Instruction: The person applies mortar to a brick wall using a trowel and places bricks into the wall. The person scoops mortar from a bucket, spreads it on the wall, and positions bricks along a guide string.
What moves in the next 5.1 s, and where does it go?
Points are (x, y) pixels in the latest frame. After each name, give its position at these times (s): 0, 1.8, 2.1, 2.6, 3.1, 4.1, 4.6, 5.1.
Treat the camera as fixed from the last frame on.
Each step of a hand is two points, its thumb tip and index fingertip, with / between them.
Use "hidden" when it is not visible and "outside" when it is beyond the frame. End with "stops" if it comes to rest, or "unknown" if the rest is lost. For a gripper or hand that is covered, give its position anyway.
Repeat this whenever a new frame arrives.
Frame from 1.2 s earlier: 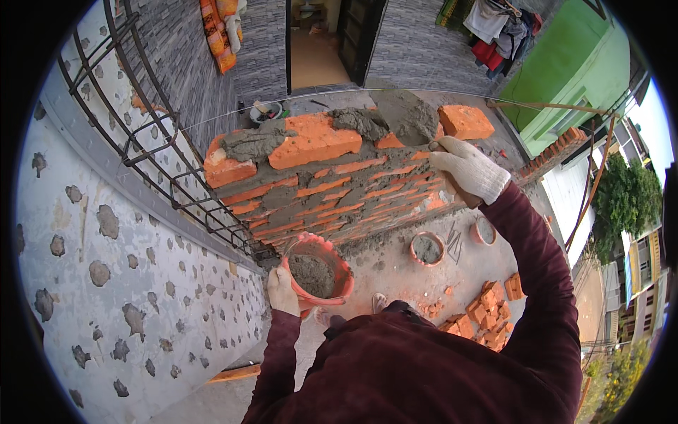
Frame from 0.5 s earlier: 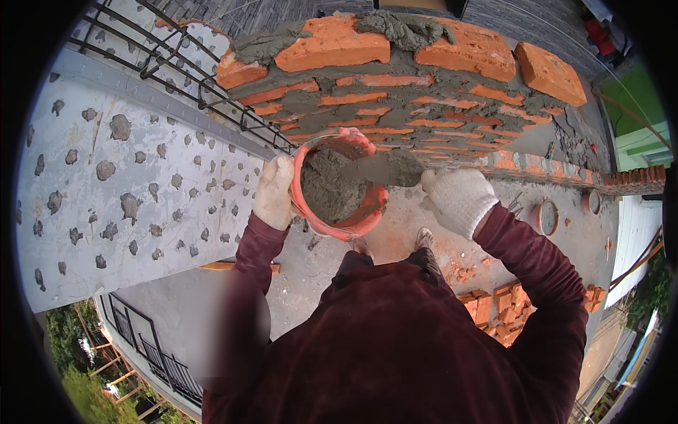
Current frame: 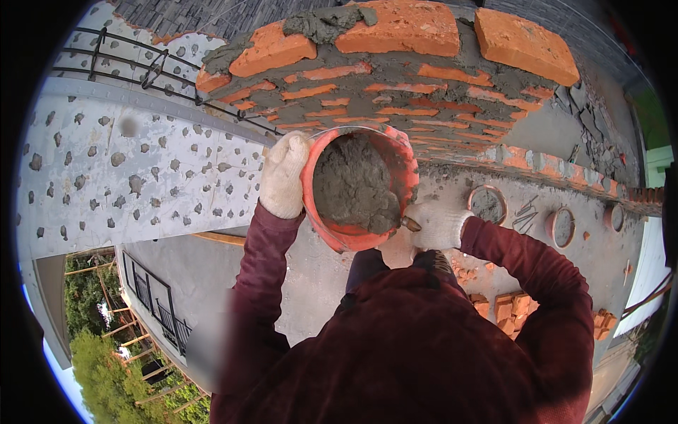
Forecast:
orange plastic mortar bucket: (359, 189) (350, 203) (367, 192) (390, 191) (392, 181) (368, 167) (357, 158) (320, 167)
steel trowel with wooden handle: (377, 210) (385, 190) (489, 28) (515, 12) (497, 8) (500, 10) (486, 22) (375, 141)
left hand: (297, 136)/(318, 149) (283, 196)/(303, 195) (311, 188)/(324, 178) (335, 179)/(347, 174) (351, 154)/(361, 163) (338, 133)/(347, 144) (322, 125)/(333, 136) (275, 125)/(297, 132)
right hand: (419, 236)/(420, 229) (448, 232)/(452, 212) (550, 89)/(555, 72) (552, 79)/(555, 50) (532, 62)/(538, 60) (518, 68)/(535, 72) (507, 87)/(529, 97) (425, 175)/(427, 160)

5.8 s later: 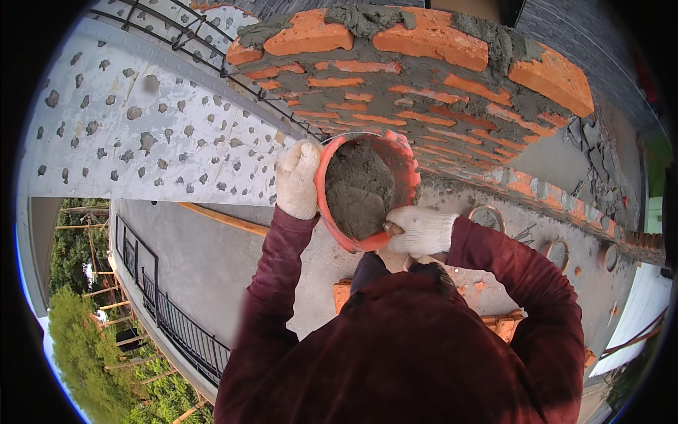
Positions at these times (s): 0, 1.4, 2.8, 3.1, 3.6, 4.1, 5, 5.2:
orange plastic mortar bucket: (367, 191) (270, 154) (290, 156) (306, 155) (354, 200) (332, 246) (332, 233) (333, 235)
steel trowel with wooden handle: (366, 213) (257, 47) (324, 135) (346, 126) (409, 202) (344, 186) (337, 204) (335, 217)
left hand: (306, 144)/(323, 157) (242, 147)/(254, 153) (259, 117)/(275, 126) (262, 113)/(278, 121) (325, 201)/(333, 204) (322, 253)/(328, 256) (322, 243)/(327, 243) (323, 243)/(326, 244)
right hand: (394, 244)/(404, 239) (266, 49)/(275, 69) (352, 168)/(350, 151) (370, 169)/(371, 156) (416, 238)/(422, 229) (361, 183)/(359, 182) (351, 193)/(345, 192) (353, 214)/(347, 210)

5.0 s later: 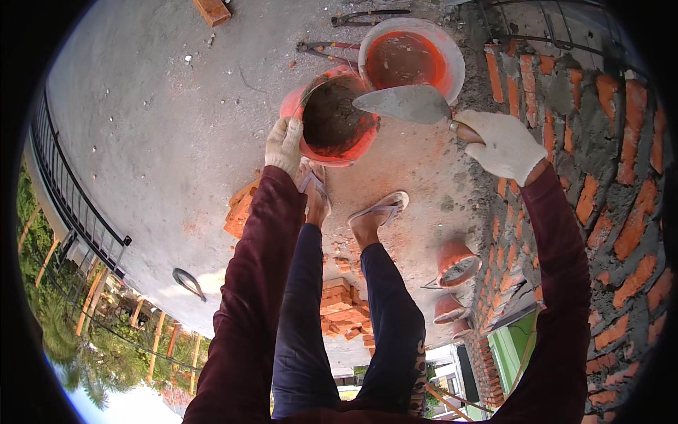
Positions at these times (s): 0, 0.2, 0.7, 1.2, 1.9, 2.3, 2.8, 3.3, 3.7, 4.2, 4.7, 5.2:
orange plastic mortar bucket: (333, 117) (330, 122) (323, 124) (330, 117) (315, 124) (319, 118) (330, 121) (329, 118) (317, 125) (303, 127) (315, 121) (313, 120)
steel trowel with wooden handle: (415, 106) (369, 101) (341, 133) (351, 95) (326, 149) (311, 126) (337, 133) (340, 136) (339, 99) (302, 151) (331, 123) (327, 101)
left hand: (297, 117)/(303, 122) (298, 119)/(299, 122) (283, 116)/(287, 117) (311, 103)/(303, 110) (280, 112)/(275, 124) (280, 103)/(277, 113) (301, 109)/(295, 119) (296, 101)/(295, 110) (305, 102)/(296, 101) (273, 100)/(273, 104) (288, 91)/(281, 102) (294, 84)/(290, 89)
right hand: (472, 145)/(459, 119) (407, 139)/(405, 122) (360, 171)/(360, 164) (385, 121)/(383, 103) (344, 179)/(343, 171) (331, 146)/(316, 146) (341, 149)/(349, 151) (354, 155)/(358, 152) (376, 124)/(376, 115) (316, 175)/(317, 174) (360, 168)/(360, 152) (362, 121)/(363, 117)

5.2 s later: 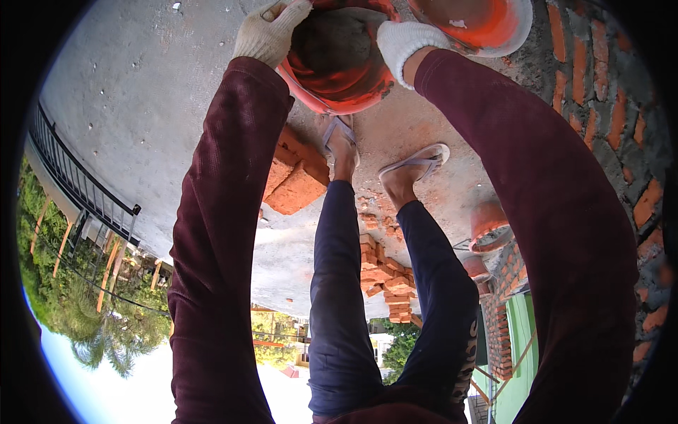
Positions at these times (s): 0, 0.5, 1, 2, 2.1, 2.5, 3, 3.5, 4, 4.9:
orange plastic mortar bucket: (339, 53) (352, 53) (339, 51) (347, 60) (347, 58) (350, 63) (346, 74) outside hidden hidden
steel trowel with wooden handle: (356, 32) (379, 27) (354, 24) (371, 67) (383, 61) (357, 83) (400, 78) (497, 305) hidden hidden
left hand: (311, 7)/(306, 16) (332, 7)/(322, 14) (296, 6)/(294, 23) (311, 35)/(306, 47) (313, 34)/(308, 45) (317, 37)/(314, 45) (316, 78)/(302, 86) unknown
right hand: (402, 57)/(402, 53) (417, 45)/(418, 37) (392, 57)/(394, 45) (397, 98)/(409, 98) (409, 94)/(422, 93) (385, 125)/(394, 111) (419, 128)/(431, 119) (505, 343)/(512, 319) outside unknown

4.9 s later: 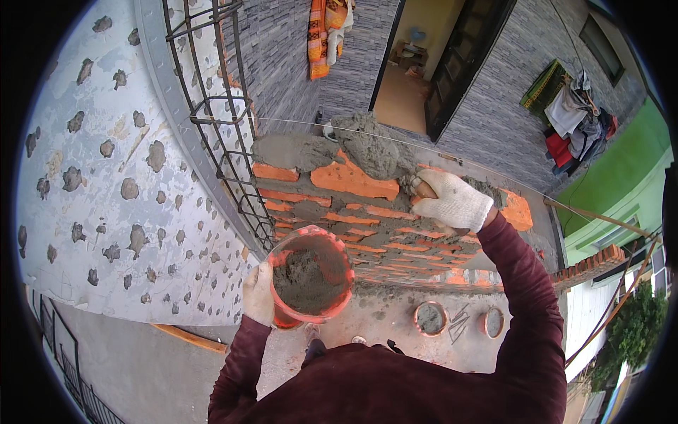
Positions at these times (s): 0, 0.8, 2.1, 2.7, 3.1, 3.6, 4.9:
orange plastic mortar bucket: (310, 276) (320, 277) (412, 310) (412, 289) (396, 285) (384, 280) (435, 291)
steel trowel with wooden handle: (378, 154) (386, 199) (387, 320) (419, 309) (470, 234) (487, 187) (441, 269)
left hand: (263, 265)/(276, 266) (288, 257)/(295, 263) (397, 258)/(387, 273) (364, 265)/(369, 278) (349, 253)/(359, 263) (341, 249)/(344, 265) (425, 238)/(417, 251)
right hand: (424, 210)/(424, 199) (399, 243)/(408, 244) (407, 347)/(407, 341) (443, 342)/(428, 337) (498, 279)/(485, 270) (494, 239)/(499, 226) (456, 301)/(459, 292)

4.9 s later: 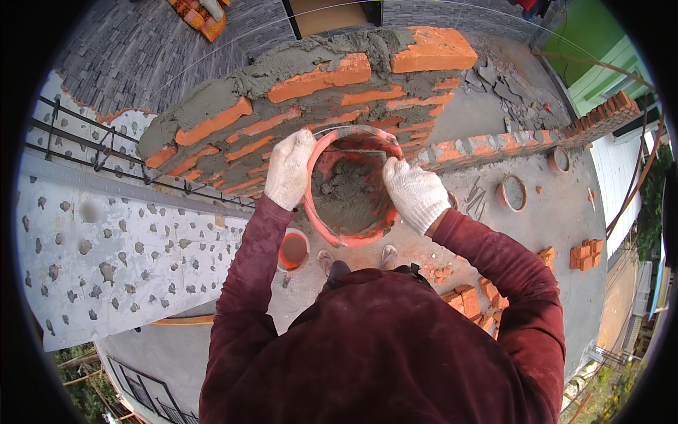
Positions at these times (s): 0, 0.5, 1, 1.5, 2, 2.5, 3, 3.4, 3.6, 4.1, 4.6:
orange plastic mortar bucket: (352, 187) (387, 186) (354, 206) (319, 193) (362, 163) (386, 168) (410, 155) (392, 159) (377, 168) (312, 189) (286, 204)
steel trowel with wooden handle: (367, 155) (399, 160) (351, 227) (328, 216) (414, 96) (443, 37) (453, 67) (486, 94) (417, 133) (347, 194) (297, 200)
left hand: (300, 132)/(306, 150) (354, 132)/(353, 137) (302, 145)/(314, 164) (241, 196)/(264, 208) (271, 185)/(288, 161) (309, 181)/(325, 177) (339, 150)/(352, 147) (321, 163)/(333, 154) (297, 157)/(318, 167) (234, 160)/(253, 172) (215, 173)/(234, 186)
right hand: (406, 187)/(404, 175) (430, 197)/(428, 178) (380, 260)/(384, 256) (377, 253)/(379, 252) (489, 132)/(469, 131) (495, 71)/(489, 50) (490, 108)/(490, 105) (522, 129)/(518, 136) (479, 165)/(471, 149) (399, 189)/(392, 179) (358, 206)/(343, 190)

